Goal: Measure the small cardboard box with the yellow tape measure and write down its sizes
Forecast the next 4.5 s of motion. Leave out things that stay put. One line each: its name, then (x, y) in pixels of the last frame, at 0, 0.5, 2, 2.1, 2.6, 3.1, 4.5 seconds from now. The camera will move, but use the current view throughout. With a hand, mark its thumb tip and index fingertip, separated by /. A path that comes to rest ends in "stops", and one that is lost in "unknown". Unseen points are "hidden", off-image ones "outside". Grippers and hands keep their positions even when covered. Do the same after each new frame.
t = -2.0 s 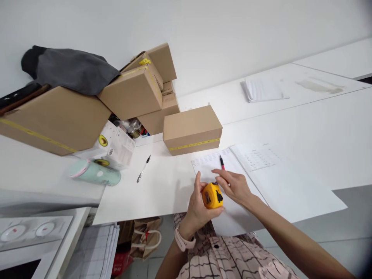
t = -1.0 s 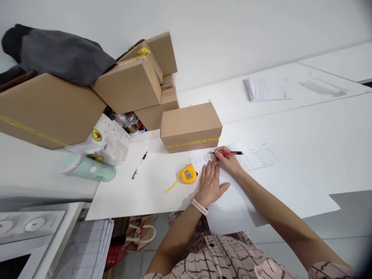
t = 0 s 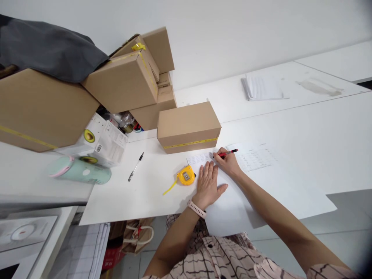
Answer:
yellow tape measure: (186, 176) (186, 176) (186, 176) (186, 176) (186, 176) (186, 176) (150, 137)
red and black pen: (226, 153) (226, 153) (227, 152) (227, 152) (227, 152) (227, 153) (227, 170)
right hand: (213, 153)/(219, 159) (214, 154)/(219, 159) (215, 153)/(220, 158) (215, 153)/(220, 158) (216, 152)/(220, 158) (216, 152)/(220, 157) (232, 110)/(230, 115)

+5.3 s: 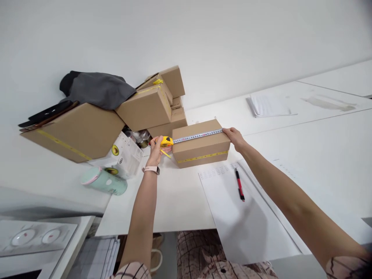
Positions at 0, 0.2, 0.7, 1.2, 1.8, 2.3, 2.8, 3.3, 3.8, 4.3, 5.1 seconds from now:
yellow tape measure: (166, 142) (166, 141) (162, 144) (162, 143) (208, 165) (212, 161) (209, 162) (170, 167) (200, 176) (219, 183) (220, 184)
left hand: (162, 135)/(159, 137) (161, 135)/(158, 136) (159, 135)/(159, 137) (160, 138)/(161, 139) (208, 161)/(212, 162) (210, 152)/(213, 155) (210, 158)/(209, 157) (172, 165)/(170, 161) (204, 177)/(198, 164) (225, 184)/(219, 172) (229, 188)/(219, 173)
right hand: (222, 129)/(226, 133) (220, 130)/(223, 133) (218, 130)/(219, 133) (220, 131)/(221, 133) (201, 120)/(199, 122) (197, 123)/(195, 124) (198, 119)/(196, 117) (220, 135)/(218, 129) (215, 116)/(213, 120) (213, 119)/(202, 118) (213, 119)/(204, 117)

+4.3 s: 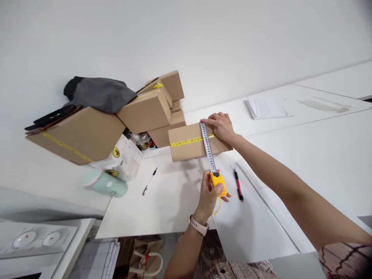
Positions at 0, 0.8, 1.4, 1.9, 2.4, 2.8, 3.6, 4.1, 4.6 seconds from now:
yellow tape measure: (218, 184) (219, 185) (220, 225) (217, 211) (202, 191) stops
red and black pen: (238, 184) (238, 184) (238, 184) (238, 184) (241, 185) (250, 158) (239, 164) stops
small cardboard box with yellow tape stripe: (199, 140) (199, 142) (195, 149) stops
left hand: (223, 184)/(217, 173) (227, 188)/(217, 174) (233, 243)/(219, 208) (225, 223)/(212, 201) (205, 197)/(200, 182) (244, 203)/(235, 182) (247, 198)/(237, 179) stops
right hand: (211, 122)/(201, 121) (211, 121)/(203, 119) (227, 147)/(220, 145) (226, 182)/(222, 181) (238, 174)/(232, 170) (236, 159)/(237, 166) (228, 166)/(232, 170) stops

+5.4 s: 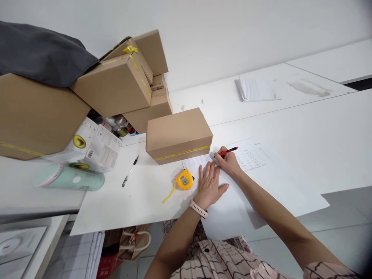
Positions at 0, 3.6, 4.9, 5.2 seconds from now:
yellow tape measure: (185, 180) (185, 180) (187, 178) (201, 186)
red and black pen: (226, 152) (217, 181) (220, 179) (221, 193)
left hand: (229, 184)/(220, 167) (154, 174)/(144, 164) (192, 188)/(187, 174) (206, 204)/(193, 174)

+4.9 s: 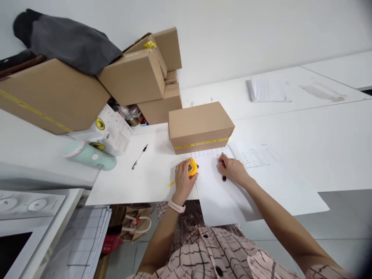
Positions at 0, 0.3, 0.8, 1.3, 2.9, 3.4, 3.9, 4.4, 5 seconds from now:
yellow tape measure: (192, 167) (206, 172) (156, 139) (149, 128) (157, 125) (158, 131) (204, 177) (214, 156) (220, 156)
left hand: (197, 175)/(192, 161) (210, 183)/(200, 159) (157, 141)/(152, 133) (148, 123)/(150, 123) (157, 120)/(160, 120) (162, 134)/(163, 123) (207, 171)/(208, 166) (214, 145)/(216, 150) (221, 146)/(220, 151)
right hand: (223, 164)/(220, 161) (217, 159)/(213, 165) (242, 110)/(241, 119) (226, 113)/(227, 119) unknown

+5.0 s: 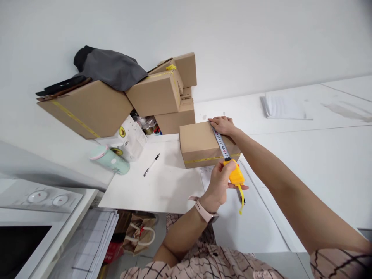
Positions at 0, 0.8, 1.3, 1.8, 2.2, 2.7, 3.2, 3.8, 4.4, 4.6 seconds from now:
yellow tape measure: (234, 172) (186, 173) (179, 148) (219, 177) (226, 183) (226, 185) (221, 201) (224, 204) (224, 202) (224, 201)
small cardboard box with yellow tape stripe: (208, 144) (208, 144) (216, 140) (213, 130) (212, 129) (212, 130) (213, 146) (213, 142) stops
left hand: (237, 162)/(234, 166) (191, 172)/(183, 163) (178, 143)/(179, 142) (224, 175)/(220, 168) (231, 181)/(226, 173) (231, 187)/(224, 175) (229, 210)/(221, 190) (230, 217)/(224, 193) (233, 219)/(213, 178) (231, 215)/(212, 178)
right hand: (210, 122)/(207, 120) (253, 125)/(246, 124) (236, 118)/(240, 121) (229, 112)/(223, 106) (222, 116)/(214, 110) (221, 115)/(217, 109) (224, 143)/(227, 136) (263, 125)/(252, 127) (245, 167)/(248, 177) (234, 178)/(243, 186)

